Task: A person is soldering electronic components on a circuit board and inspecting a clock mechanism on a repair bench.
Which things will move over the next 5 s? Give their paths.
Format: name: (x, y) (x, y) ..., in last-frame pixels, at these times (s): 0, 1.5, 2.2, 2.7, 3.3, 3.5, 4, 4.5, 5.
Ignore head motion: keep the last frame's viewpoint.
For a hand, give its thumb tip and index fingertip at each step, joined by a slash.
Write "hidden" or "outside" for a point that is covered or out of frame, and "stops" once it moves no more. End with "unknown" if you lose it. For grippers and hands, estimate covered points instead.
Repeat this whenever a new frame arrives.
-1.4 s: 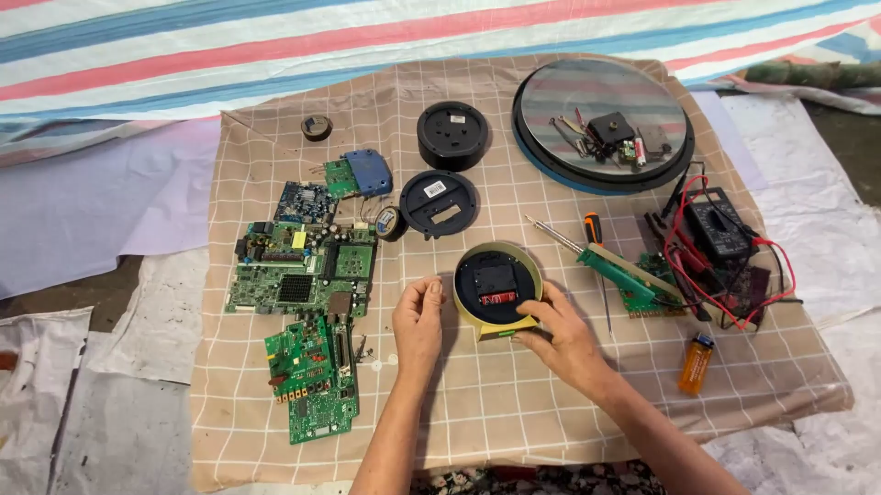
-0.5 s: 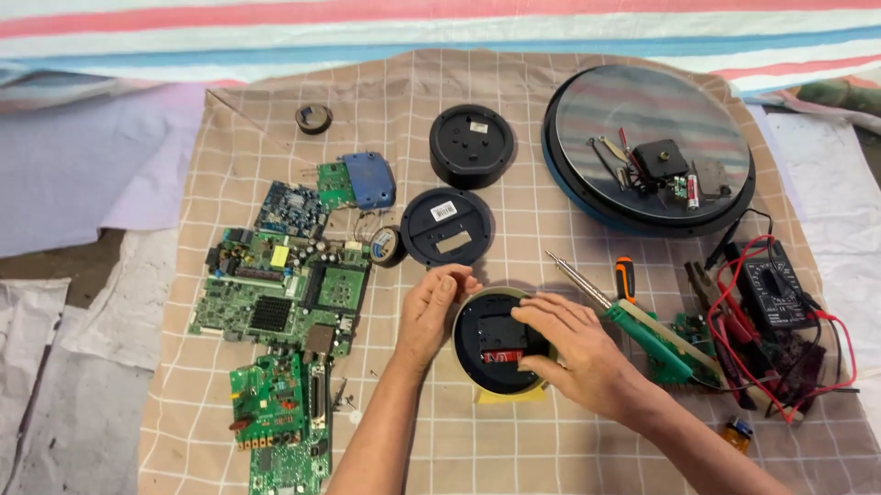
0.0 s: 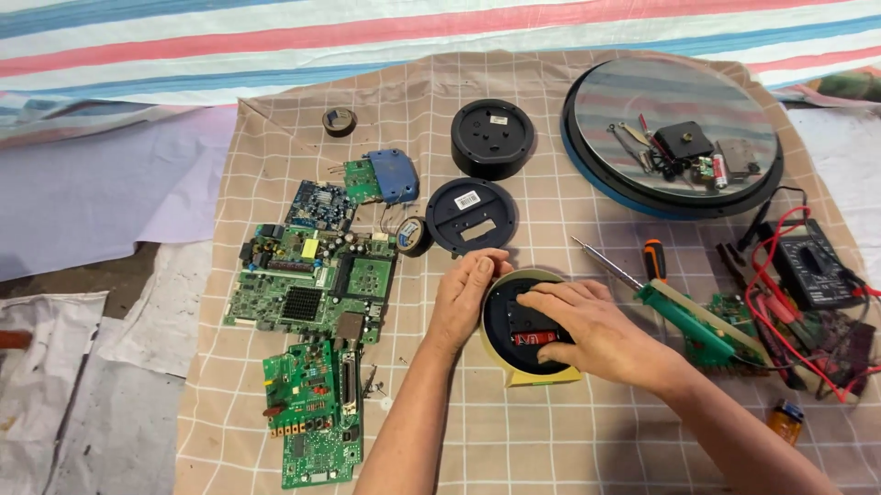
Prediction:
green soldering iron: (657, 300) (651, 297) (651, 295) (716, 332) (554, 270) (485, 287) (479, 297) (847, 358) (705, 296)
left hand: (489, 257)/(509, 254) (481, 259)/(500, 263) (481, 258)/(496, 260) (489, 266)/(496, 257) (471, 280)/(475, 244) (436, 272)/(456, 257) (445, 287)/(457, 278) (467, 251)/(471, 251) (473, 251)/(478, 247)
right hand: (539, 360)/(522, 302) (640, 299)/(641, 282) (681, 349)/(695, 317) (809, 368)/(846, 339) (599, 322)/(639, 302) (561, 331)/(582, 307) (533, 361)/(561, 279) (860, 372)/(862, 371) (703, 315)/(693, 305)

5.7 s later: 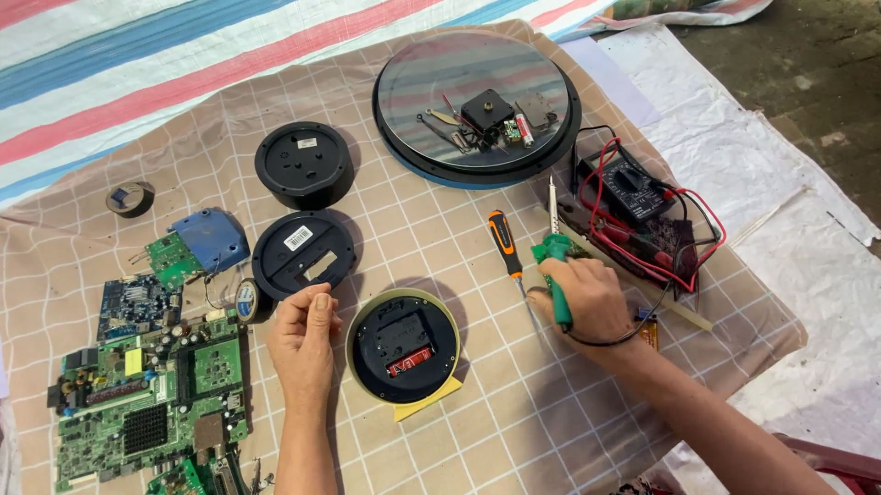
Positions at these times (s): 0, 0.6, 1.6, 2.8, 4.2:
green soldering iron: (556, 254) (547, 266) (606, 242) (552, 292) (583, 277)
orange and black screwdriver: (513, 265) (513, 265) (513, 265) (496, 272) (265, 477)
small notched green circuit board: (581, 282) (581, 282) (581, 282) (528, 310) (535, 295)
left hand: (323, 293)/(327, 288) (325, 294)/(329, 288) (322, 297)/(328, 291) (483, 256)/(512, 235) (295, 494)/(241, 494)
right hand: (532, 292)/(541, 270) (538, 291)/(537, 284) (591, 262)/(584, 252) (516, 346)/(537, 310) (545, 318)/(568, 297)

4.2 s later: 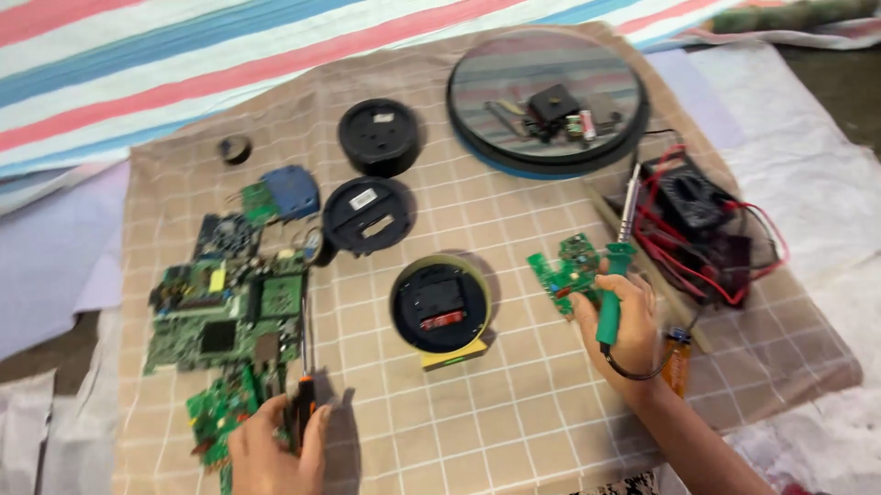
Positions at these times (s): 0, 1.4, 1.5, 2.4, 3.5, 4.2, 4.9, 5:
green soldering iron: (618, 265) (711, 230) (712, 228) (703, 232) (682, 236) (682, 231) (765, 239) (749, 239)
orange and black screwdriver: (306, 389) (328, 373) stops
left hand: (327, 413)/(284, 403) (379, 264)/(384, 260) (379, 263)/(384, 261) (377, 265)/(383, 261) (386, 267)/(389, 261) (388, 268)/(391, 262) (402, 264)/(403, 260) (404, 263)/(405, 259)
right hand: (575, 300)/(601, 281) (744, 195)/(721, 214) (745, 195)/(719, 218) (738, 200)/(712, 222) (676, 227)/(698, 222) (670, 214)/(672, 221) (772, 229)/(760, 223) (761, 223)/(738, 223)

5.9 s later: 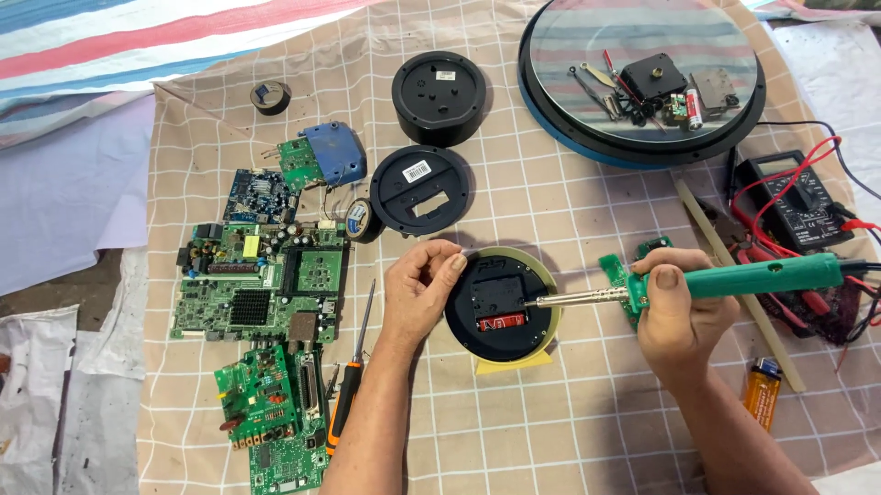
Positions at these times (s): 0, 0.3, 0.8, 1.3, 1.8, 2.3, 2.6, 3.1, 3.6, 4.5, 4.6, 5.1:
green soldering iron: (661, 287) (658, 284) (658, 285) (649, 275) (867, 227) (816, 210) (811, 212) (799, 215) (805, 221) (666, 288) (664, 287) (651, 287)
right hand: (662, 266)/(644, 268) (656, 264)/(637, 266) (647, 258)/(634, 271) (633, 253)/(620, 264) (880, 192)/(833, 222) (809, 186)/(791, 228) (805, 187)/(786, 223) (798, 189)/(782, 229) (808, 196)/(807, 195) (664, 264)/(645, 268) (661, 262)/(646, 268) (643, 260)/(632, 272)

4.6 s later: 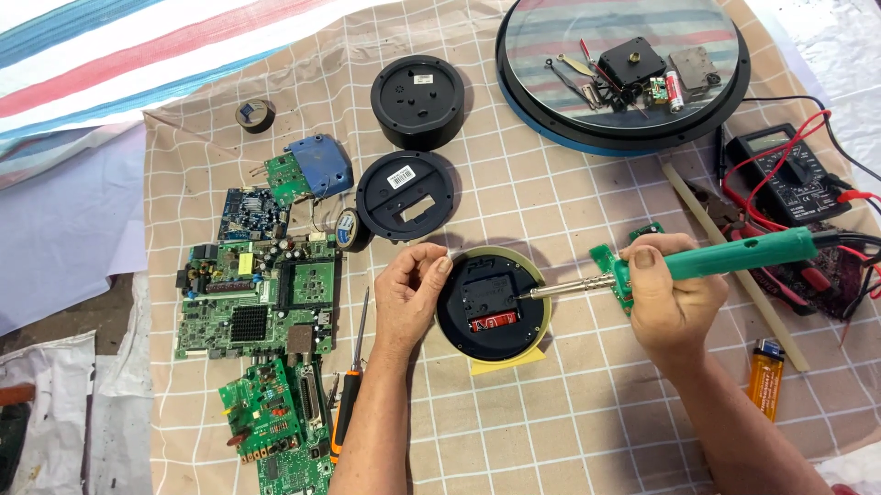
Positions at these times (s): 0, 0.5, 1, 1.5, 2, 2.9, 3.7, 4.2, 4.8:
green soldering iron: (647, 274) (635, 274) (630, 270) (795, 207) (773, 196) (768, 198) (767, 199) (775, 201) (689, 271)
right hand: (642, 249)/(628, 256) (625, 247)/(616, 260) (617, 247)/(610, 257) (794, 176)/(772, 210) (762, 171)/(745, 205) (767, 168)/(754, 196) (767, 165)/(753, 201) (769, 171)/(757, 211) (688, 239)/(679, 238)

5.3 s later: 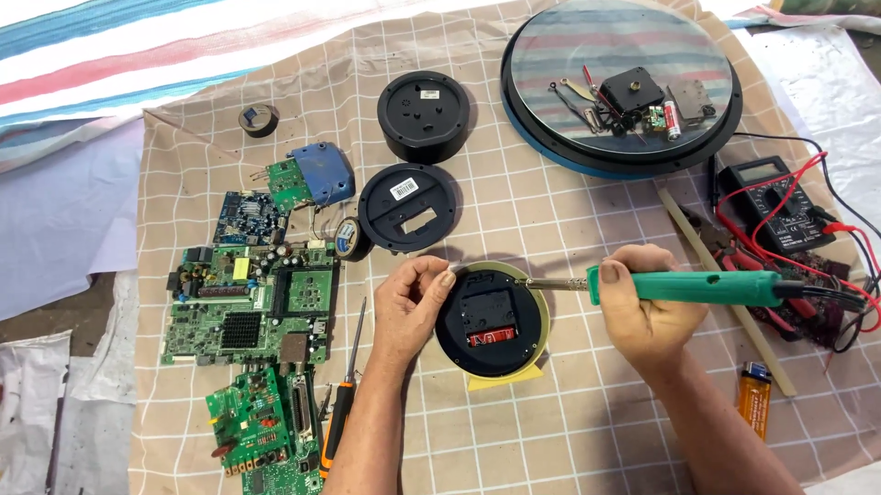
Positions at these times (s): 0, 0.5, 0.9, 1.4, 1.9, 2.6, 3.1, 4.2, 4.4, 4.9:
green soldering iron: (624, 285) (609, 288) (599, 291) (605, 291) (626, 297) (728, 273) (794, 215) (767, 214) (775, 213) (775, 213)
right hand: (602, 262)/(604, 265) (582, 264)/(588, 267) (574, 268)/(584, 268) (579, 268)/(589, 272) (604, 273)/(604, 282) (685, 236)/(676, 252) (787, 189)/(770, 225) (759, 186)/(751, 221) (763, 187)/(761, 224) (767, 188)/(769, 227)

